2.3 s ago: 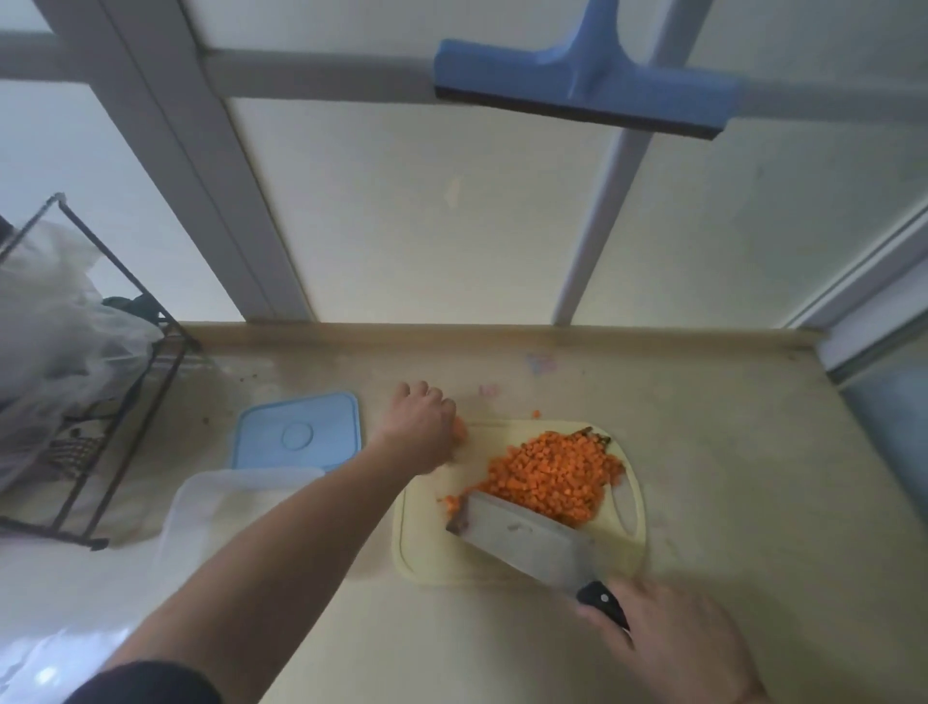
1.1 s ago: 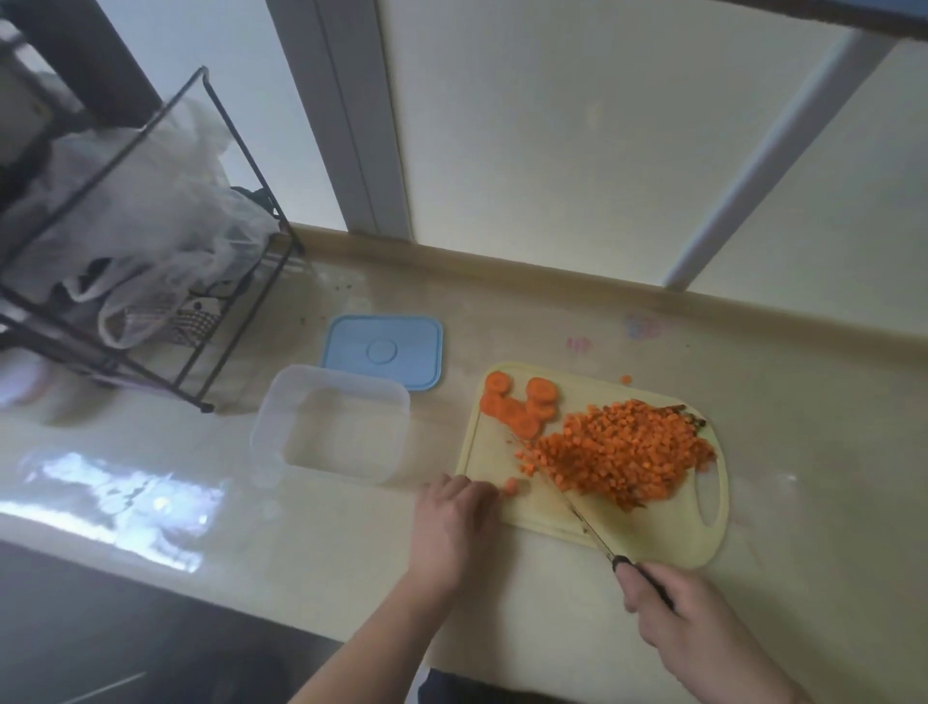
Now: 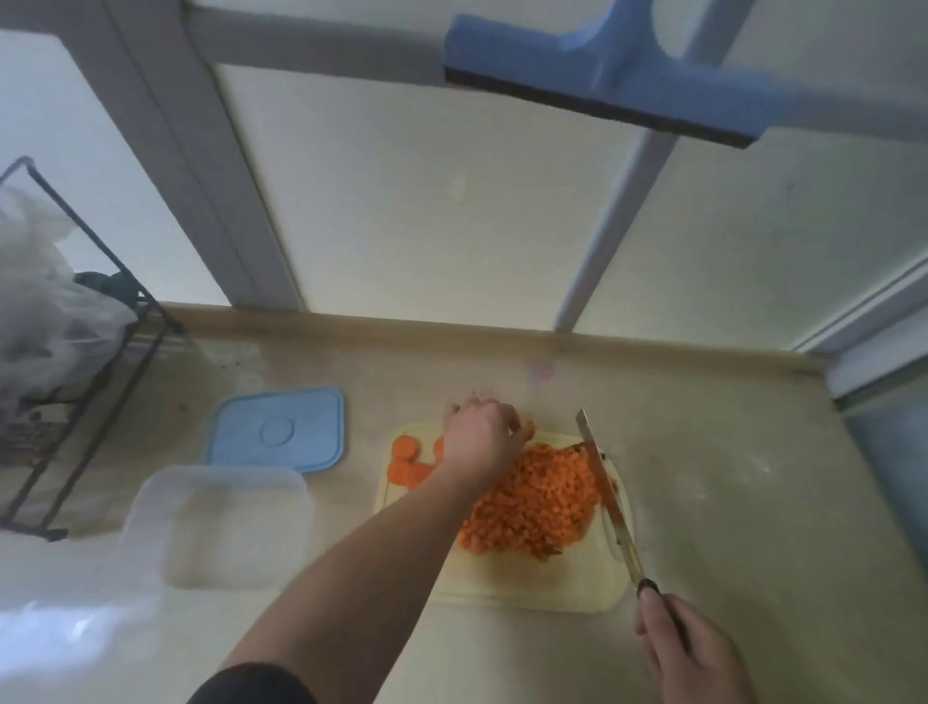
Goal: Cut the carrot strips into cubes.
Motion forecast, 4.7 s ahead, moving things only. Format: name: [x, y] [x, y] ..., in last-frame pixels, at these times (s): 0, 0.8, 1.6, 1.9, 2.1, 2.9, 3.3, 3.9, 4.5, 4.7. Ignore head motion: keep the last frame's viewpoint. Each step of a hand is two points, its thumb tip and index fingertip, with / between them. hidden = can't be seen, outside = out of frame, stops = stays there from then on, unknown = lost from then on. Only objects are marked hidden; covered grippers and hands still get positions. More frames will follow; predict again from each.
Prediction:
cleaver with black handle: [615, 511] [605, 505] [525, 528] [509, 524] [515, 525] [509, 532] [473, 575] [491, 563] [496, 570] [466, 555]
stack of carrot slices: hidden [450, 480] [404, 536] [427, 537] [424, 529] [410, 526] [409, 569] [445, 547] hidden hidden
left hand: [530, 419]/[515, 424] [466, 471]/[447, 441] [415, 561]/[409, 518] [432, 558]/[438, 517] [429, 545]/[439, 493] [417, 542]/[411, 495] [424, 590]/[407, 550] [452, 566]/[450, 557] stops
right hand: [630, 592]/[636, 639] [628, 570]/[626, 611] [555, 578]/[550, 640] [535, 570]/[533, 630] [540, 577]/[539, 638] [536, 590]/[548, 649] [516, 611]/[550, 651] [531, 591]/[544, 604] [557, 581]/[560, 611] [524, 574]/[534, 604]

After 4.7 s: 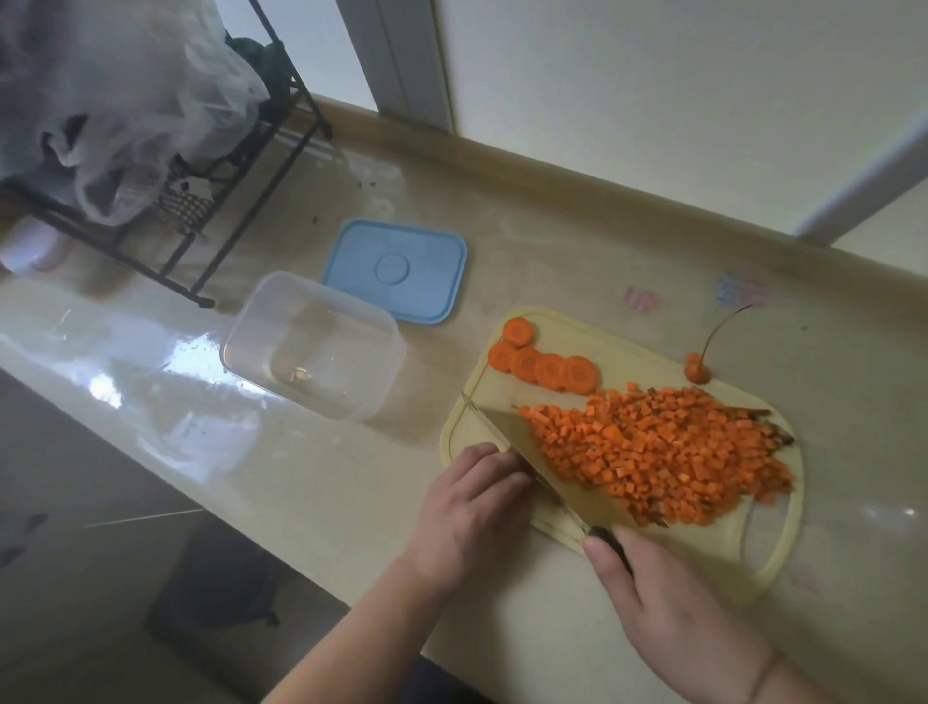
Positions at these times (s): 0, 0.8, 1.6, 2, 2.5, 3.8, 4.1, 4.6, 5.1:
cleaver with black handle: [544, 482] [559, 510] [541, 504] [525, 483] [529, 475] [637, 508] [664, 539] [543, 504] [534, 490]
stack of carrot slices: hidden [517, 458] [519, 461] [518, 460] [505, 460] [517, 468] [523, 469] [492, 452] [502, 451]
left hand: [528, 485]/[528, 471] [519, 488]/[520, 474] [502, 490]/[514, 478] [510, 487]/[517, 476] [502, 485]/[507, 478] [504, 494]/[516, 448] [516, 487]/[537, 456] [503, 475]/[490, 424] [504, 471]/[498, 428]
right hand: [607, 546]/[607, 569] [630, 582]/[642, 605] [596, 573]/[625, 602] [583, 551]/[595, 577] [579, 540]/[604, 586] [708, 612]/[684, 628] [731, 664]/[702, 698] [584, 591]/[576, 608] [563, 575]/[575, 608]

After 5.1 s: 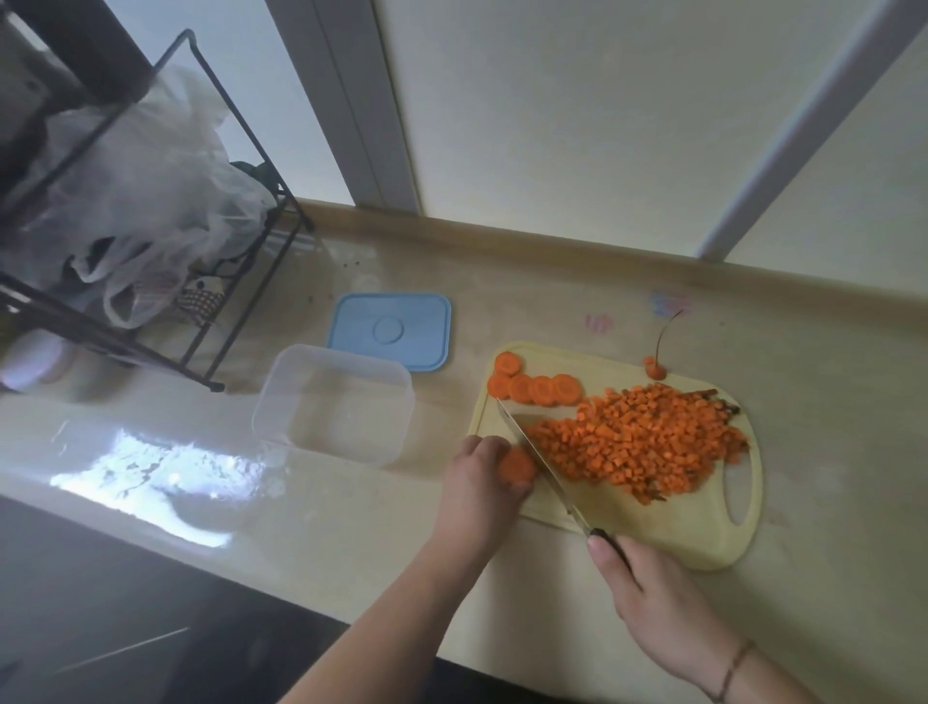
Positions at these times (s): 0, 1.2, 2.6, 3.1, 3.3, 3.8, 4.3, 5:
cleaver with black handle: [555, 485] [565, 489] [547, 481] [539, 457] [545, 455] [542, 488] [540, 456] [552, 465]
left hand: [522, 482]/[509, 447] [511, 488]/[531, 467] [521, 480]/[528, 478] [519, 489]/[527, 478] [520, 488]/[526, 479] [511, 492]/[522, 482] [514, 490]/[523, 484] [508, 483]/[518, 478]
right hand: [599, 543]/[612, 580] [617, 546]/[625, 579] [600, 533]/[621, 577] [592, 498]/[600, 541] [598, 502]/[609, 549] [594, 535]/[600, 570] [594, 500]/[606, 541] [601, 516]/[620, 563]

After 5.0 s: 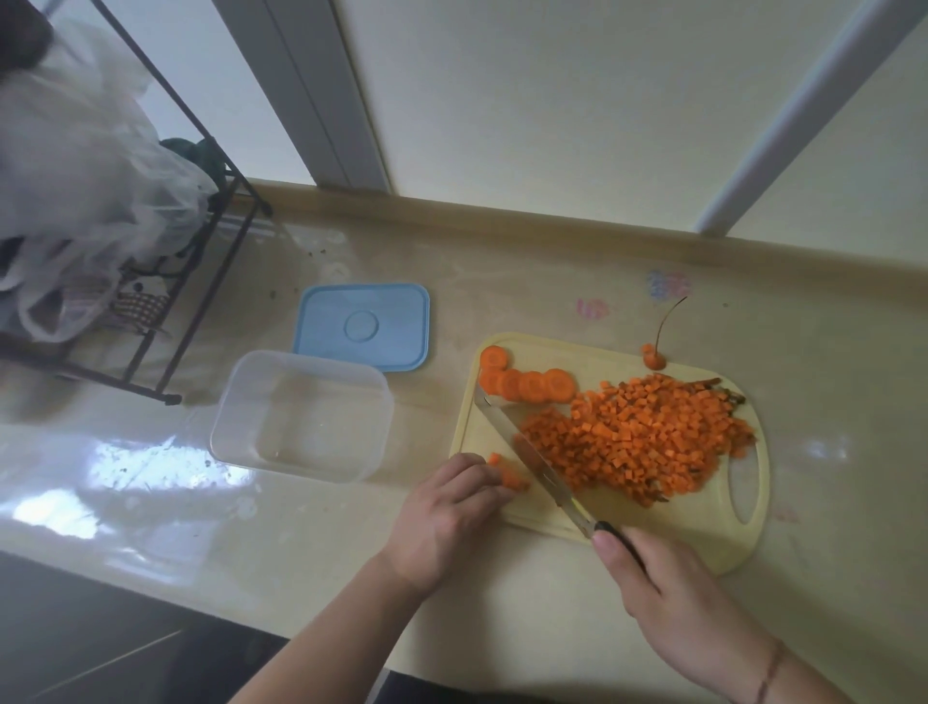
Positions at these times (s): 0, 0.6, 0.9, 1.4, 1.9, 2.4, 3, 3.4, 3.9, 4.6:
cleaver with black handle: [547, 476] [533, 499] [528, 492] [555, 470] [600, 462] [623, 480] [632, 502] [633, 523] [628, 533] [622, 481]
stack of carrot slices: [502, 382] [502, 382] [502, 382] [502, 382] [502, 382] [502, 382] [502, 382] [490, 386] [474, 391] [489, 466]
left hand: [498, 492]/[509, 485] [496, 482]/[509, 483] [493, 490]/[509, 483] [505, 476]/[514, 471] [477, 472]/[500, 471] [622, 461]/[609, 445] [612, 456]/[616, 446] [566, 376]/[565, 346] [484, 388]/[496, 374] [496, 476]/[494, 464]
right hand: [602, 536]/[623, 581] [596, 562]/[620, 599] [589, 553]/[603, 587] [608, 526]/[619, 566] [645, 536]/[685, 547] [657, 537]/[704, 551] [671, 551]/[721, 573] [697, 578]/[728, 600] [732, 574]/[742, 577] [691, 488]/[724, 520]

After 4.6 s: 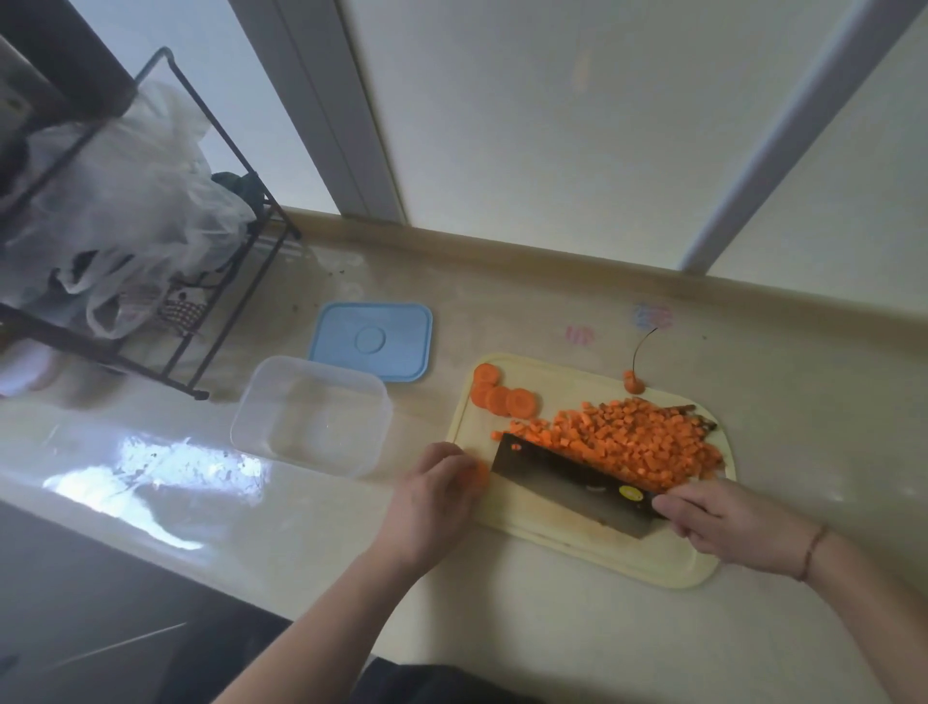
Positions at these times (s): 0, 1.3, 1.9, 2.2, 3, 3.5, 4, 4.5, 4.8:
cleaver with black handle: [592, 492] [551, 496] [535, 507] [529, 483] [525, 490] [521, 499] [509, 485] [519, 504] [510, 495]
stack of carrot slices: [477, 475] [508, 479] [504, 486] hidden hidden [492, 482] [490, 477] [511, 476] [512, 475]
left hand: [478, 481]/[478, 470] [502, 497]/[508, 482] [497, 506]/[508, 485] [495, 507]/[507, 487] [499, 507]/[504, 493] [494, 501]/[501, 496] stops
right hand: [649, 500]/[684, 534] [583, 543]/[611, 570] [583, 559]/[602, 583] [565, 530]/[585, 565] [565, 534]/[583, 573] [568, 547]/[598, 585] [557, 522]/[577, 561] [568, 548]/[598, 586] [558, 536]/[581, 574]

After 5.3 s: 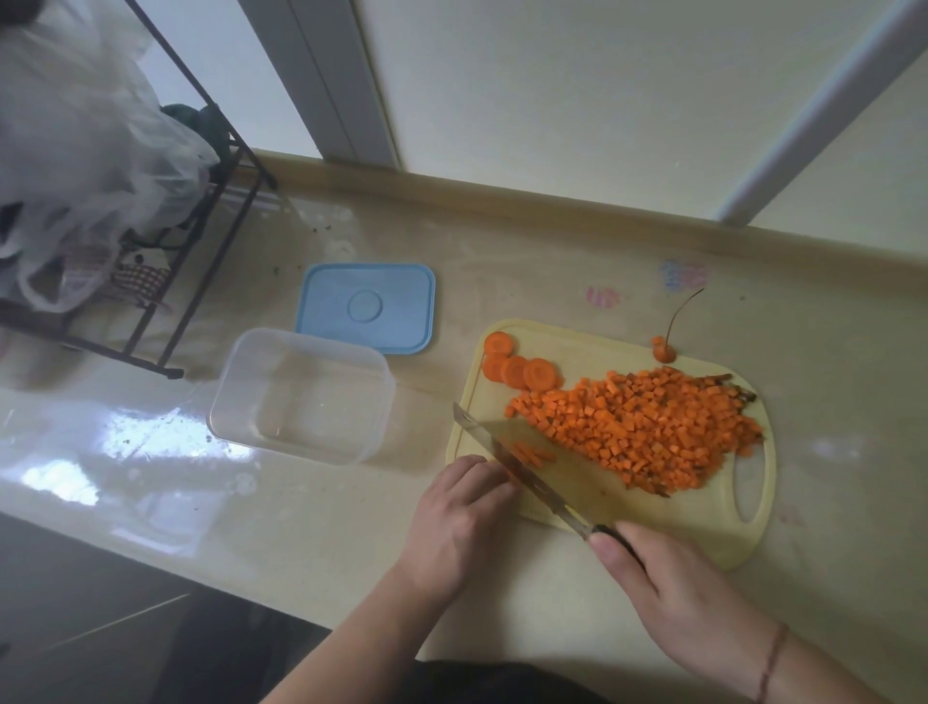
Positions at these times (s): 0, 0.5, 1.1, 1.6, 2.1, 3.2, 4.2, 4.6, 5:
cleaver with black handle: [538, 486] [512, 464] [526, 497] [531, 495] [539, 491] [571, 545] [715, 483] [710, 481] [704, 479]
left hand: [503, 491]/[516, 482] [504, 489]/[516, 477] [492, 482]/[503, 477] [487, 485]/[506, 472] [486, 463]/[505, 461] [532, 438]/[558, 447] [547, 459]/[528, 465] [535, 451]/[537, 455] [533, 457]/[545, 451]
right hand: [600, 540]/[630, 575] [567, 511]/[584, 548] [592, 552]/[619, 583] [593, 555]/[613, 585] [599, 552]/[613, 555] [644, 603]/[664, 592] [803, 574]/[778, 584] [798, 569]/[777, 588] [786, 569]/[767, 598]

